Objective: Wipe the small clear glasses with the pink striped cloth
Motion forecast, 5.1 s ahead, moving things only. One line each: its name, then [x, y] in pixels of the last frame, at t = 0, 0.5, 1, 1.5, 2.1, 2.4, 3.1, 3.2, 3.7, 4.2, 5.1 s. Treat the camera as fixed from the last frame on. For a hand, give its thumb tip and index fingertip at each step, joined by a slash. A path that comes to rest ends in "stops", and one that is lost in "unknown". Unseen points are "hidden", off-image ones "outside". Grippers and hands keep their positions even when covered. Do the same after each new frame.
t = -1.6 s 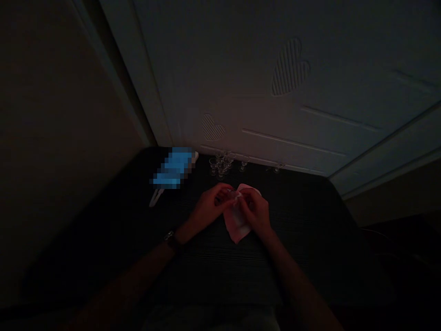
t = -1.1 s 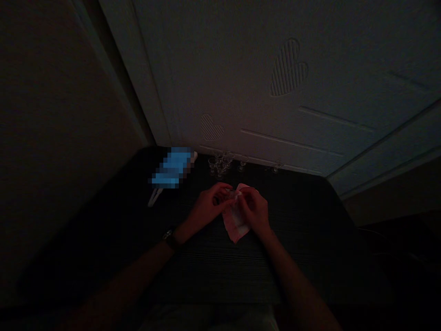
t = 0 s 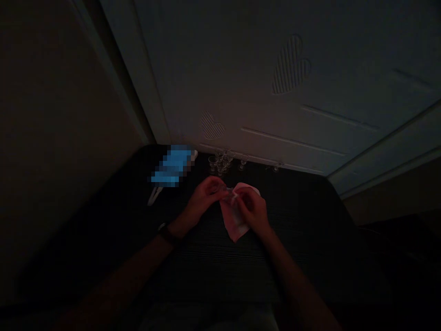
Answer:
small clear glass: [223, 192] [225, 191] [226, 195] [227, 196] [226, 195] [234, 197] [238, 198] [238, 198] [239, 199] [237, 197] [235, 196]
left hand: [227, 194]/[224, 186] [228, 195]/[227, 186] [231, 201]/[232, 192] [232, 204]/[233, 189] [229, 198]/[228, 186] [232, 204]/[230, 186] [220, 198]/[228, 190] [220, 197]/[226, 188] [221, 193]/[222, 184] [219, 191]/[224, 182] [229, 202]/[231, 186]
right hand: [239, 199]/[235, 194] [236, 200]/[237, 188] [236, 200]/[233, 194] [240, 198]/[235, 192] [239, 199]/[234, 197] [234, 202]/[235, 190] [240, 194]/[241, 189] [241, 193]/[242, 188] [240, 197]/[241, 189] [237, 200]/[236, 190] [241, 196]/[240, 188]

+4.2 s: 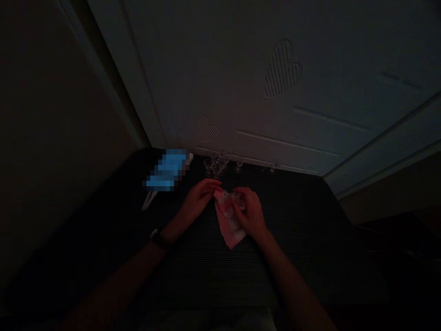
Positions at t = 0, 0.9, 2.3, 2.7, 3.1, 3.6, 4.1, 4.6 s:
left hand: [216, 193]/[221, 184] [226, 204]/[228, 188] [227, 202]/[230, 188] [218, 198]/[227, 184] [217, 199]/[220, 181] [218, 199]/[224, 196] [222, 203]/[227, 198] [222, 196]/[227, 197]

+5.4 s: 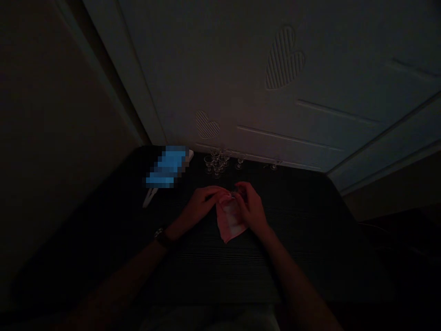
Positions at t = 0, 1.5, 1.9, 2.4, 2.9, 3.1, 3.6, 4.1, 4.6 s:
pink striped cloth: [231, 218] [227, 225] [223, 219] [222, 220] [220, 223] [221, 223] [225, 221] stops
small clear glass: [232, 195] [227, 195] [222, 188] [224, 189] [221, 189] [221, 188] [223, 196] [220, 196] [217, 197]
left hand: [225, 194]/[231, 196] [230, 201]/[233, 189] [222, 191]/[227, 181] [226, 198]/[228, 187] [223, 195]/[227, 185] [224, 194]/[228, 187] [227, 200]/[230, 193] [224, 203]/[230, 195] [227, 198]/[231, 191]
right hand: [238, 195]/[236, 186] [237, 196]/[235, 186] [236, 201]/[236, 191] [244, 196]/[239, 193] [229, 204]/[232, 205] [235, 196]/[234, 198] [242, 189]/[235, 189] [234, 195]/[233, 194] [236, 193]/[235, 192]

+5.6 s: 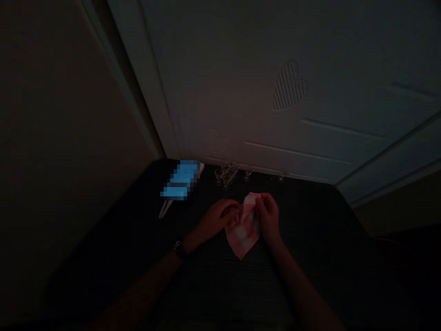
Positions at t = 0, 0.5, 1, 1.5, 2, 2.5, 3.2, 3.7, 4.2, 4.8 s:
small clear glass: [233, 214] [234, 209] [236, 200] [233, 201] [234, 208] stops
left hand: [238, 212]/[243, 208] [236, 212]/[238, 207] [233, 205]/[233, 198] [230, 202]/[230, 200] [230, 204]/[231, 200] [233, 207]/[232, 200] [236, 210]/[238, 202] [235, 209]/[237, 201] [234, 206]/[232, 195] [234, 208]/[234, 199]
right hand: [259, 199]/[257, 199] [259, 199]/[254, 198] [253, 202]/[252, 200] [251, 205]/[249, 203] [258, 200]/[253, 198] [243, 211]/[240, 203] [238, 217]/[238, 207] [238, 214]/[238, 209] [248, 205]/[235, 204] [239, 212]/[237, 209]

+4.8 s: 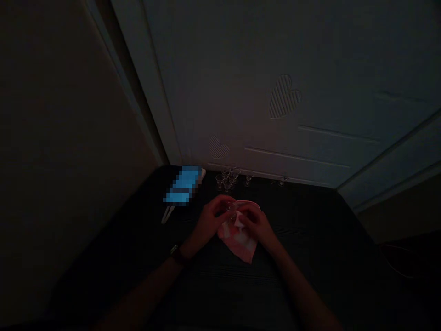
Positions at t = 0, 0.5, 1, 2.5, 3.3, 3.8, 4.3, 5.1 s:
left hand: [234, 212]/[234, 203] [236, 212]/[233, 203] [234, 213]/[230, 210] [202, 193]/[200, 182] [238, 221]/[238, 213] [235, 213]/[234, 213] [228, 203]/[225, 203] [234, 210]/[230, 211]
right hand: [239, 217]/[237, 213] [243, 213]/[240, 213] [249, 210]/[247, 209] [247, 210]/[244, 209] [248, 211]/[246, 209] [247, 211]/[245, 212] [253, 209]/[250, 207] [249, 207]/[247, 204]

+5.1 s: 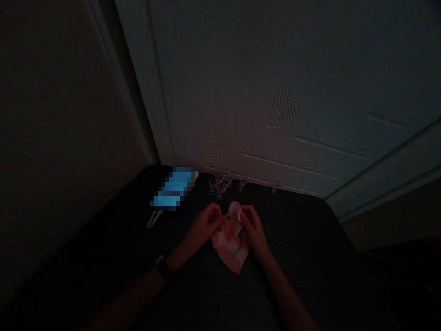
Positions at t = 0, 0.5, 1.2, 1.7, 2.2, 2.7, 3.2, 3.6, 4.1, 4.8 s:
pink striped cloth: [232, 241] [232, 242] [233, 244] [232, 243] [230, 244] [231, 246] [232, 249] stops
left hand: [227, 216]/[222, 216] [226, 220]/[230, 207] [226, 220]/[238, 211] [225, 214]/[234, 208] [226, 215]/[231, 208] [228, 216]/[231, 212] [231, 222]/[233, 213] [230, 224]/[232, 212] [229, 223]/[233, 214] [229, 220]/[231, 212]
right hand: [242, 213]/[240, 210] [239, 215]/[236, 210] [238, 220]/[242, 208] [240, 217]/[238, 206] [241, 220]/[237, 206] [236, 222]/[237, 210] [236, 224]/[236, 213] [234, 224]/[238, 209] [233, 222]/[236, 218] [237, 220]/[239, 226]

